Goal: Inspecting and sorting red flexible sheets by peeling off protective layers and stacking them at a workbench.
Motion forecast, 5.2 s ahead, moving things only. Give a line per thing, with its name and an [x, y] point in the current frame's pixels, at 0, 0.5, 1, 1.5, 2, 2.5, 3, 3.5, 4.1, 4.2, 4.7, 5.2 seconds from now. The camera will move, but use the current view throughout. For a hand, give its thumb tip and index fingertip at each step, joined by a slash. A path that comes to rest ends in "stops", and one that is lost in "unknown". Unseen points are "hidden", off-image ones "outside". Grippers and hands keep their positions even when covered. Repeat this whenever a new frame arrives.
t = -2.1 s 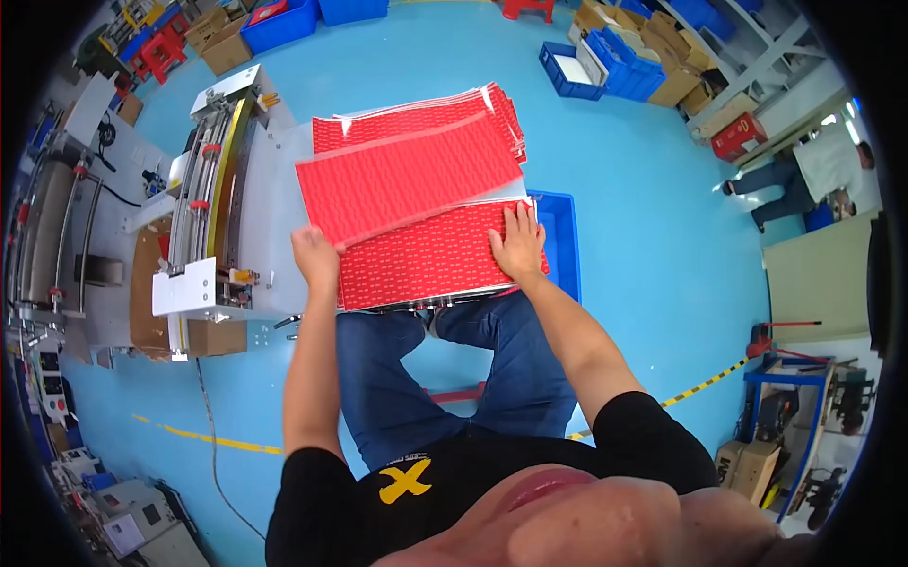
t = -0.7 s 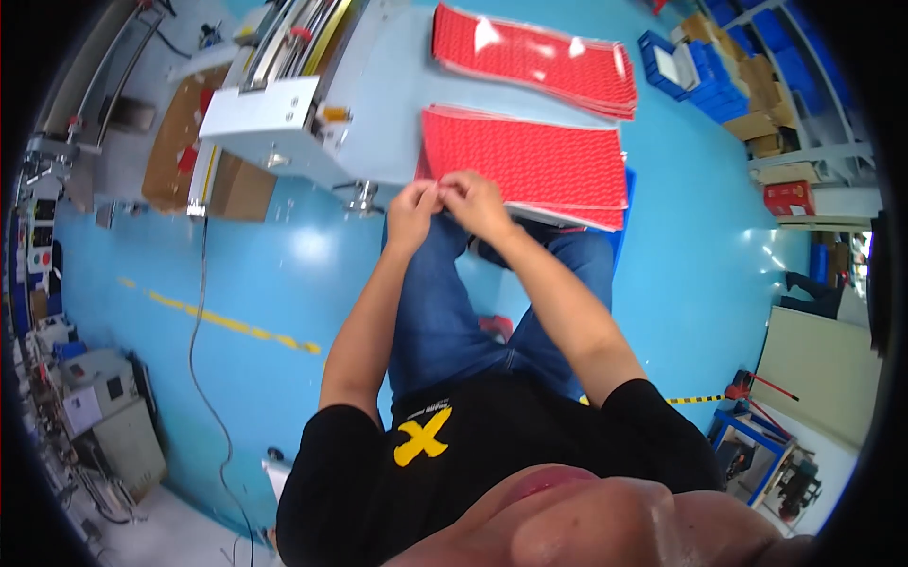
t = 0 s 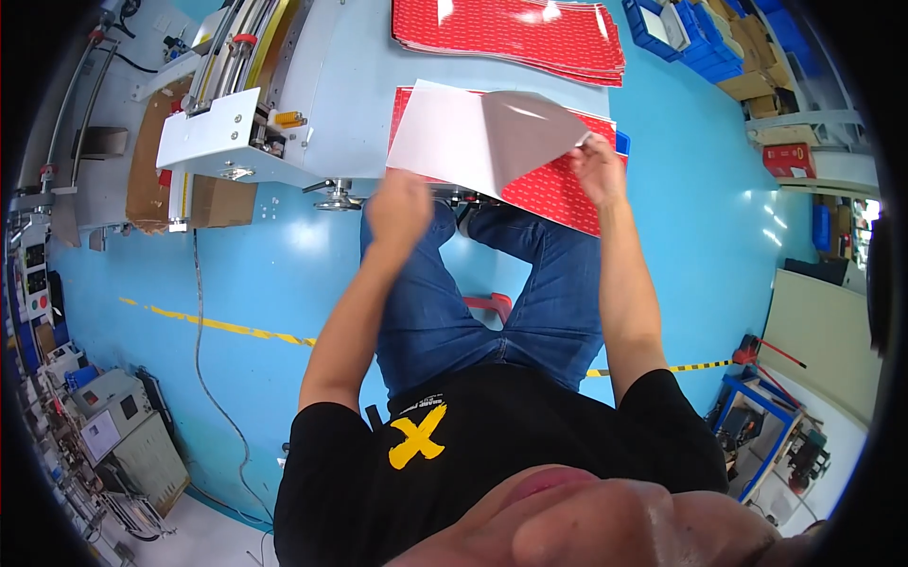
left hand: [423, 190]/[421, 191] [479, 163]/[464, 129] [428, 145]/[398, 108] [581, 217]/[589, 202] [583, 212]/[589, 200] [598, 216]/[597, 203] [602, 208]/[597, 204] [532, 148]/[533, 151] [559, 149]/[567, 147] [590, 189]/[583, 170] [464, 128]/[444, 94] [388, 20]/[376, 23]
right hand: [588, 139]/[578, 131] [495, 152]/[492, 144] [610, 180]/[612, 174] [594, 222]/[591, 215] [595, 216]/[590, 213] [597, 215]/[592, 211] [598, 212]/[593, 209] [605, 210]/[599, 210] [609, 209]/[605, 207] [615, 213]/[611, 209] [556, 150]/[573, 125] [561, 151]/[577, 128]

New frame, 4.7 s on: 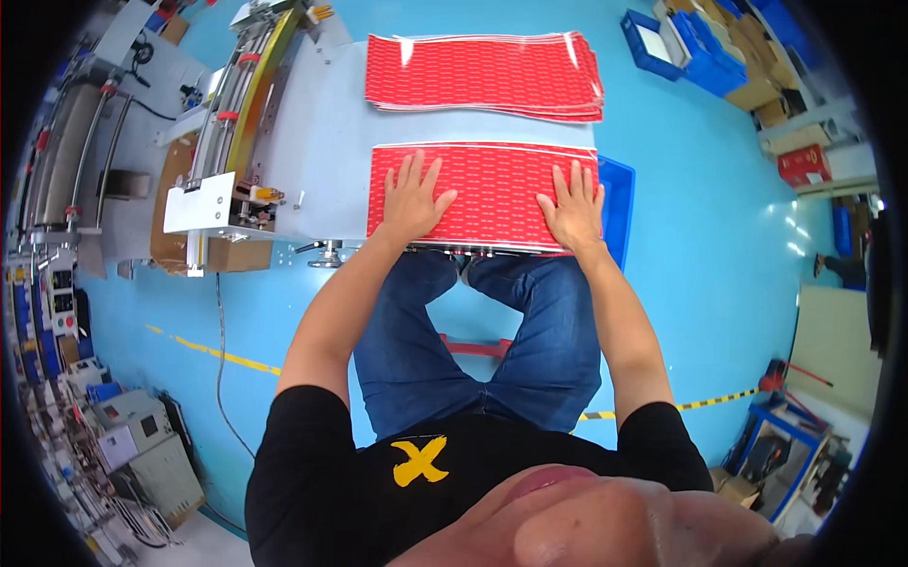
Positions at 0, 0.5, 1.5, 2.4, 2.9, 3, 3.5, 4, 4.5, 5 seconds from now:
red flexible sheet: [482, 72] [472, 73] [493, 210] [485, 201] [481, 206] [483, 202] stops
left hand: [446, 183]/[425, 149] [364, 80]/[354, 84] [408, 243]/[412, 237] [458, 268]/[456, 260] [498, 246]/[500, 219] [482, 244]/[482, 214] [430, 222]/[395, 181] [558, 256]/[565, 234] [573, 252]/[573, 235] [576, 250]/[575, 239]
right hand: [542, 196]/[560, 167] [548, 196]/[564, 170] [416, 247]/[417, 237] [538, 189]/[525, 179] [459, 205]/[459, 193] [472, 193]/[468, 188] [554, 198]/[552, 197] [580, 254]/[578, 250] stops

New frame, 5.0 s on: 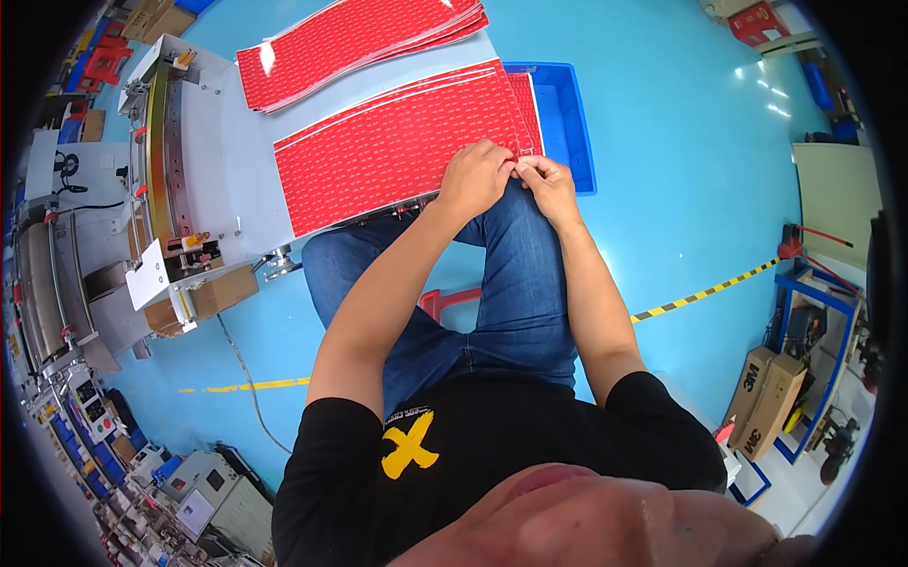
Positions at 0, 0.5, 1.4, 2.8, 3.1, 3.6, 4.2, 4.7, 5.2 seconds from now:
red flexible sheet: [359, 40] [359, 40] [359, 40] [354, 33] [354, 30] [354, 32] [377, 141] [397, 153] [398, 148]
left hand: [511, 166]/[506, 155] [509, 161]/[506, 157] [378, 139]/[392, 121] [257, 89]/[245, 96] [261, 94]/[253, 96] [242, 86]/[235, 88] [287, 218]/[287, 216] [312, 229]/[319, 220] [318, 223]/[326, 219]
right hand: [519, 165]/[514, 165] [520, 163]/[514, 164] [533, 159]/[529, 160] [445, 141]/[459, 95] [448, 140]/[460, 96] [441, 140]/[454, 96] [442, 168]/[443, 157] [332, 233]/[326, 220] [323, 224]/[324, 216]

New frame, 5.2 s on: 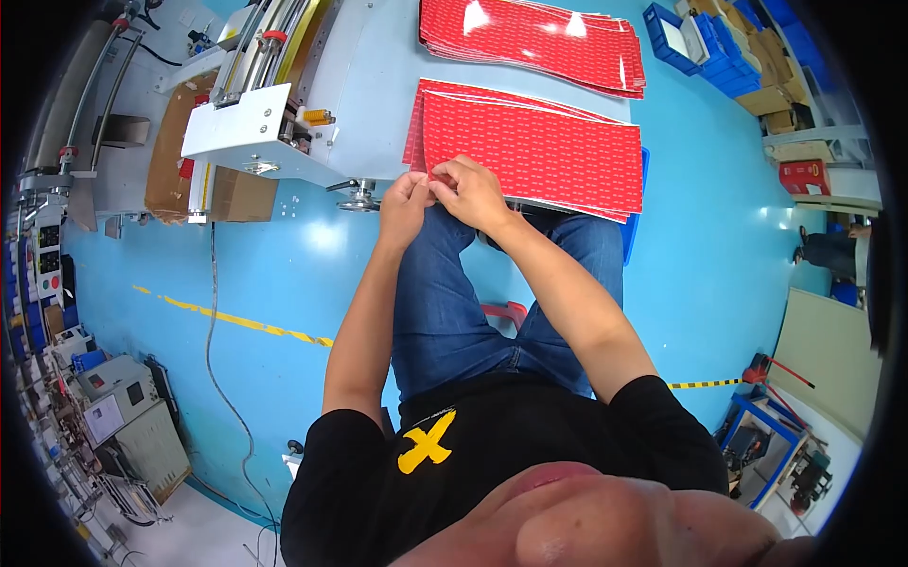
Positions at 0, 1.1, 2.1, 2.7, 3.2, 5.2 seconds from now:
red flexible sheet: [532, 152] [539, 152] [532, 156] [535, 153] [547, 151] [564, 159]
left hand: [424, 177]/[431, 177] [428, 177]/[431, 180] [535, 205]/[541, 191] [472, 172]/[438, 125] [539, 196]/[540, 160] [435, 106]/[447, 106]
right hand: [437, 180]/[439, 173] [442, 178]/[442, 174] [503, 187]/[491, 157] [527, 154]/[522, 152] [605, 218]/[606, 210] [623, 215]/[617, 214]

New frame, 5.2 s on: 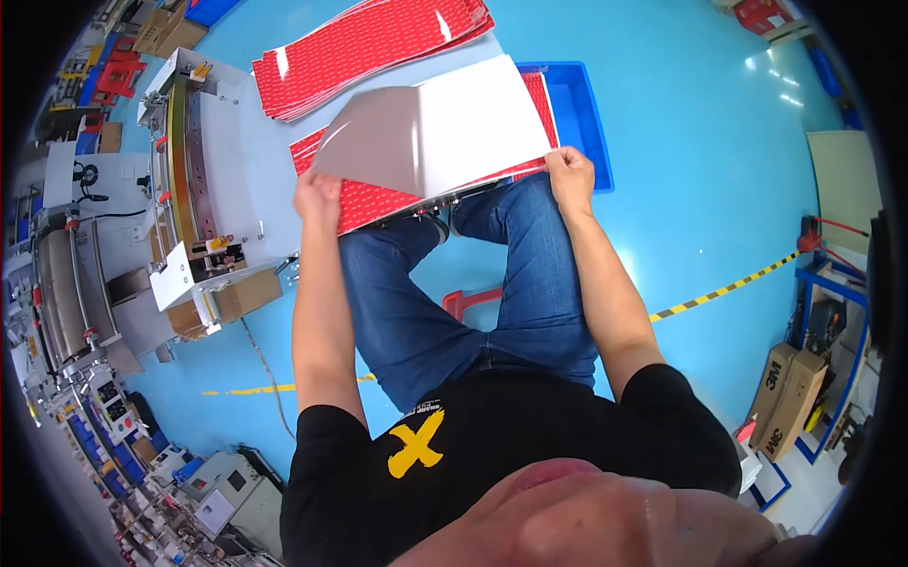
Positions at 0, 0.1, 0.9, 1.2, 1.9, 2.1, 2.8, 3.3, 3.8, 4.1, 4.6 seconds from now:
red flexible sheet: [428, 147] [430, 147] [415, 153] [397, 153] [448, 169] stops
red flexible sheet: [372, 43] [372, 43] [372, 43] [372, 43] [328, 53] [362, 97] [411, 132] stops
left hand: [318, 160]/[330, 152] [301, 177]/[310, 164] [380, 164]/[347, 146] [353, 147]/[309, 140] [239, 115]/[244, 117] [294, 186]/[286, 185] [324, 197]/[327, 192] [332, 212]/[333, 207] [324, 214]/[329, 210] [328, 215]/[331, 209] [327, 219]/[334, 217]
right hand: [551, 154]/[546, 156] [550, 152]/[546, 155] [456, 154]/[458, 115] [476, 135]/[482, 97] [456, 128]/[461, 97] [491, 162]/[504, 135] [459, 200]/[460, 187] [360, 213]/[351, 195] [343, 212]/[338, 197] [328, 215]/[329, 206] [352, 182]/[355, 185]

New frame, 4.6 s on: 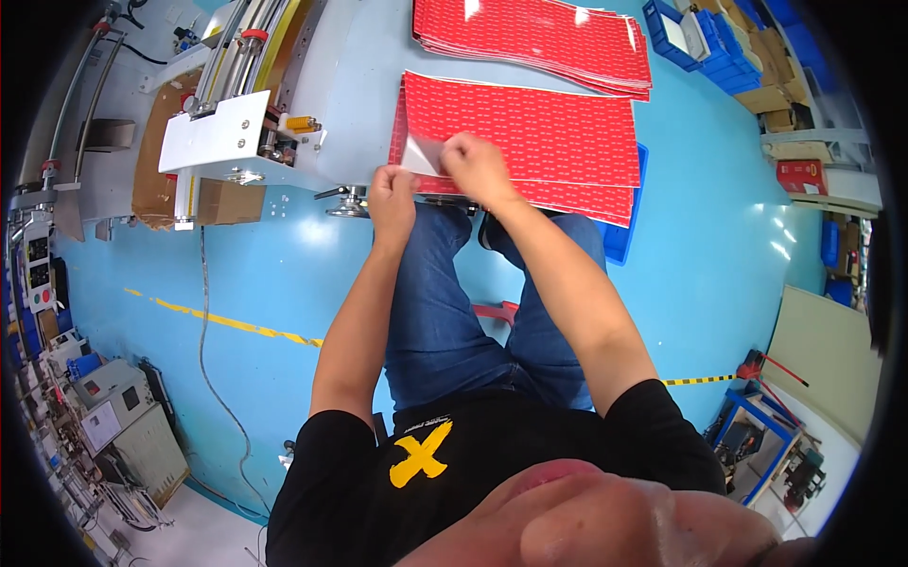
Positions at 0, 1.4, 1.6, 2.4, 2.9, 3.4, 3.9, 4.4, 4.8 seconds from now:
red flexible sheet: [521, 133] [514, 151] [520, 144] [510, 144] [511, 146] [510, 145] [507, 148] [520, 146] [514, 150]
left hand: [406, 169]/[411, 170] [461, 160]/[425, 117] [451, 156]/[407, 113] [596, 209]/[607, 191] [603, 205]/[610, 194] [606, 208]/[611, 195] [554, 153]/[556, 157] [433, 116]/[451, 110] [588, 197]/[584, 180]
right hand: [458, 148]/[454, 152] [503, 152]/[503, 149] [538, 162]/[538, 156] [607, 209]/[602, 206] [606, 210]/[601, 206] [607, 209]/[602, 203] [613, 211]/[607, 212] [615, 212]/[608, 214] [622, 221]/[624, 213]

